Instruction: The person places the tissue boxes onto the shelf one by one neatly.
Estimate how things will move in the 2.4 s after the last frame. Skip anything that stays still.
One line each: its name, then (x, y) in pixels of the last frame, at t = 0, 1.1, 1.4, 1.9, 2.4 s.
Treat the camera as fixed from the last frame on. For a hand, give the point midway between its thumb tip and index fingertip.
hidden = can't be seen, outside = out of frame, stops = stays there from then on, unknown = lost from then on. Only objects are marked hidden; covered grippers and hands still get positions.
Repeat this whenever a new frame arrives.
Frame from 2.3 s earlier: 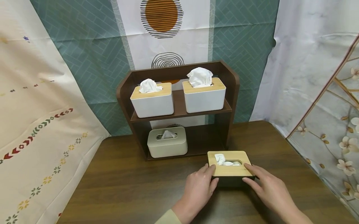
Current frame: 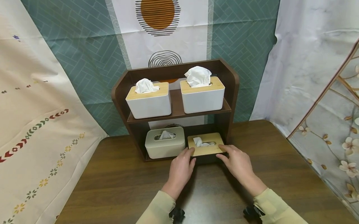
black tissue box with wooden lid: (206, 147) (204, 140) stops
left hand: (193, 154) (191, 147) stops
right hand: (217, 151) (217, 144) stops

